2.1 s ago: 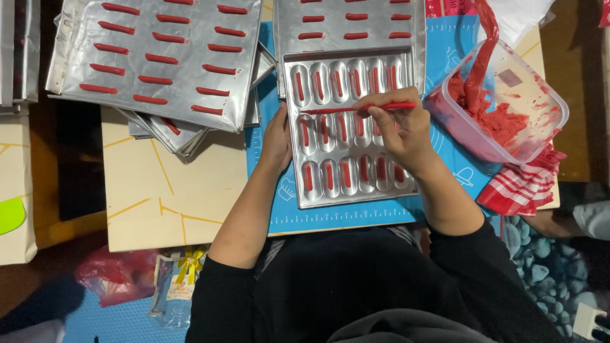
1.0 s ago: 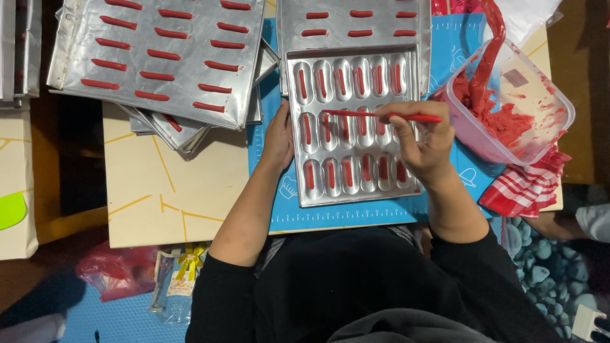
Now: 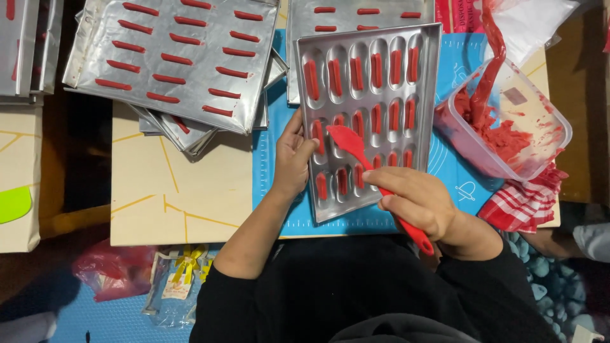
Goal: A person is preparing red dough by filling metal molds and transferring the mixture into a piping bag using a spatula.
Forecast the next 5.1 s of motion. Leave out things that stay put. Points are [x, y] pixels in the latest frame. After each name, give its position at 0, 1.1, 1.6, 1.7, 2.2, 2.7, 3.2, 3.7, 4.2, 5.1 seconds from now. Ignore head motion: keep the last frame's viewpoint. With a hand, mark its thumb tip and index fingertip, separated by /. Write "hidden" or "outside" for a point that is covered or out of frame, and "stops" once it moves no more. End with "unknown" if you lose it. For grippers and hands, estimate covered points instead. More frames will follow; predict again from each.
metal mold tray with oval cavities: [367, 121] [375, 125] stops
red silicone spatula: [377, 183] [390, 195] [370, 200] [369, 201] [409, 198] [372, 205] [366, 204] [397, 196] [463, 127] [485, 146]
left hand: [318, 144]/[308, 103] [327, 150]/[312, 109] [332, 153]/[319, 111] [332, 153]/[319, 111] [329, 152]/[315, 111] [335, 152]/[320, 109] [334, 154]/[319, 111] [332, 152]/[317, 109] [329, 160]/[323, 111] [327, 158]/[321, 111]
right hand: [379, 204]/[382, 196] [390, 218]/[392, 211] [365, 218]/[367, 217] [365, 218]/[365, 217] [413, 223]/[411, 217] [370, 232]/[368, 228] [367, 229]/[360, 229] [400, 227]/[410, 222] [490, 120]/[523, 106] [514, 146]/[562, 135]

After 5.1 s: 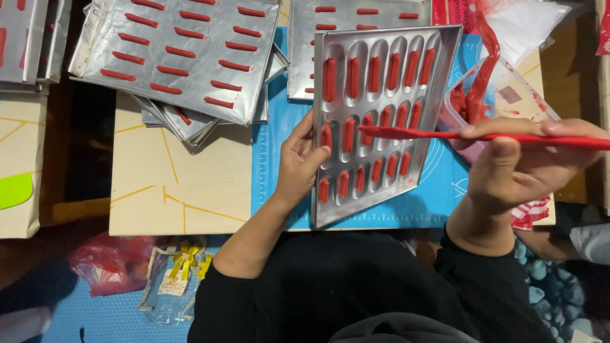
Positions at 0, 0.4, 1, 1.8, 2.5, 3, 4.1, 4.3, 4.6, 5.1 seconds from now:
metal mold tray with oval cavities: [377, 123] [363, 126] [367, 128] [373, 129] [362, 128] [351, 125] [348, 116] stops
red silicone spatula: [481, 137] [582, 133] [415, 142] [393, 141] [469, 141] [461, 134] [460, 120] [456, 120] [494, 125] [494, 126]
left hand: [326, 153]/[321, 107] [310, 151]/[304, 107] [321, 153]/[307, 108] [324, 156]/[311, 111] [309, 156]/[303, 109] [295, 152]/[291, 109] [286, 138]/[285, 100] stops
right hand: [509, 137]/[555, 125] outside/[609, 134] [464, 144]/[467, 139] [435, 144]/[443, 138] [511, 154]/[522, 148] [509, 148]/[516, 142] [489, 127]/[507, 129] [487, 127]/[503, 128] [528, 143]/[545, 143] [526, 132]/[548, 137]

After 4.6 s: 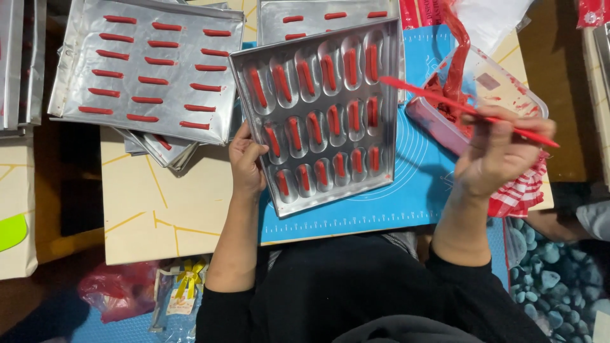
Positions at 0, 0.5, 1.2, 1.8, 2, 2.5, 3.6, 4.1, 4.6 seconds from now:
metal mold tray with oval cavities: [323, 122] [325, 120] [315, 110] [309, 104] [310, 104] [308, 105] [303, 102] [304, 103] [317, 77]
red silicone spatula: [467, 110] [470, 111] [464, 119] [389, 143] [387, 144] [403, 142] [373, 161] [542, 120] [481, 140]
left hand: [264, 150]/[262, 111] [263, 149]/[261, 112] [257, 141]/[256, 105] [254, 131]/[243, 98] [254, 131]/[243, 97] [252, 132]/[240, 97] [251, 127]/[237, 94] [250, 132]/[246, 95] [265, 104]/[262, 73]
right hand: [502, 124]/[520, 123] [499, 113]/[523, 116] [505, 125]/[523, 124] [414, 141]/[431, 141] [411, 140]/[428, 141] [433, 142]/[448, 144] [402, 157]/[422, 160] [573, 140]/[587, 140] [448, 161]/[482, 136]

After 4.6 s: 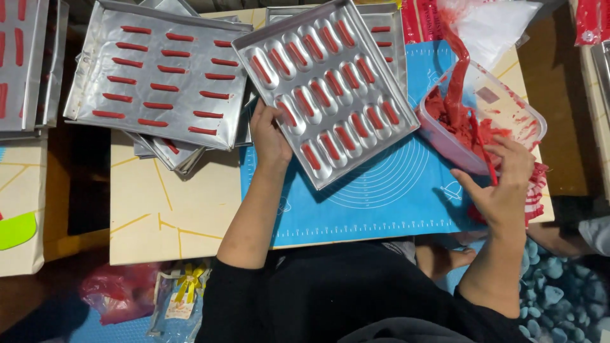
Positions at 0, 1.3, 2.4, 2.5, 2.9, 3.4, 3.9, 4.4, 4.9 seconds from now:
metal mold tray with oval cavities: [328, 91] [291, 65] [309, 38] [299, 36] [197, 53] [135, 61] [169, 72] stops
red silicone spatula: [484, 151] [469, 129] [469, 129] [469, 129] [469, 129] [469, 129] [469, 129] [469, 129] [528, 139]
flat metal baking tray with dough strips: [166, 78] [166, 78] [141, 109] [130, 140] [109, 203] [123, 200] [168, 152] [286, 108] [326, 118]
left hand: [277, 115]/[275, 87] [130, 130]/[121, 125] [73, 166]/[62, 160] [57, 213]/[40, 203] [35, 279]/[28, 260] [44, 273]/[41, 253] [77, 222]/[64, 200] [217, 133]/[206, 118] [272, 119]/[266, 104]
right hand: [453, 173]/[486, 149] [411, 104]/[396, 104] [421, 88]/[403, 84] [414, 81]/[398, 78] [322, 39]/[308, 48] [235, 15]/[228, 29] [266, 26]/[254, 29] [518, 157]/[539, 132] [528, 146]/[531, 136]

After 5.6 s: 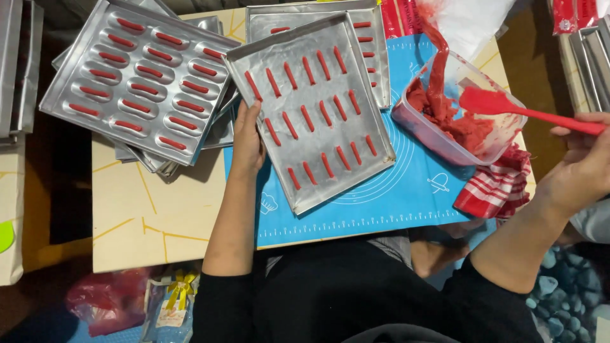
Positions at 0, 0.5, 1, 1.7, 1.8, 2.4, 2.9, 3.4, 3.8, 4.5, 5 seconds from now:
red silicone spatula: [536, 114] [391, 106] [387, 107] [390, 108] [401, 105] [400, 104] [414, 102] [418, 98] [422, 98] [378, 110] [375, 123]
flat metal baking tray with dough strips: [312, 114] [301, 103] [301, 102] [301, 103] [298, 103] [297, 102] stops
left hand: [257, 106]/[260, 91] [239, 97]/[246, 86] [236, 95]/[245, 85] [237, 96]/[246, 86] [236, 95]/[245, 85] [232, 95]/[242, 86] [231, 100]/[244, 90] [231, 100]/[243, 87] [231, 100]/[244, 88] [231, 94]/[242, 84] [229, 94]/[239, 84]
right hand: [609, 130]/[589, 119] [431, 95]/[438, 90] [426, 97]/[432, 92] [427, 98]/[434, 94] [440, 99]/[447, 94] [433, 97]/[442, 94] [444, 99]/[457, 96] [450, 96]/[463, 93] [455, 95]/[468, 94] [410, 101]/[417, 100] [406, 107]/[413, 103]

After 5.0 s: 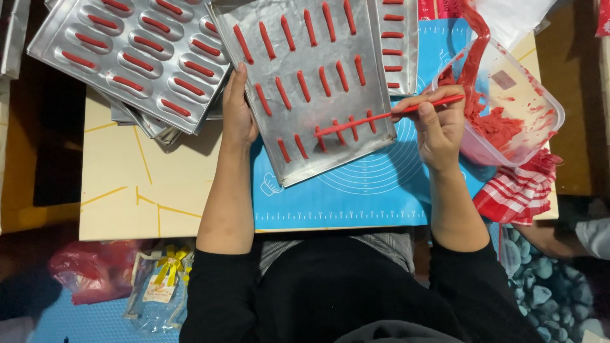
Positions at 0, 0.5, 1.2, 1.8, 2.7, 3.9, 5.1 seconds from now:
red silicone spatula: [391, 114] [388, 132] [392, 137] [400, 139] [417, 130] [540, 110] [520, 119]
flat metal baking tray with dough strips: [308, 80] [302, 73] [304, 71] [303, 71] [304, 72] [312, 70] [315, 69]
right hand: [427, 101]/[435, 97] [413, 128]/[427, 123] [416, 135]/[431, 129] [426, 135]/[441, 131] [441, 131]/[458, 127] [564, 115]/[575, 118] [521, 141]/[534, 130]

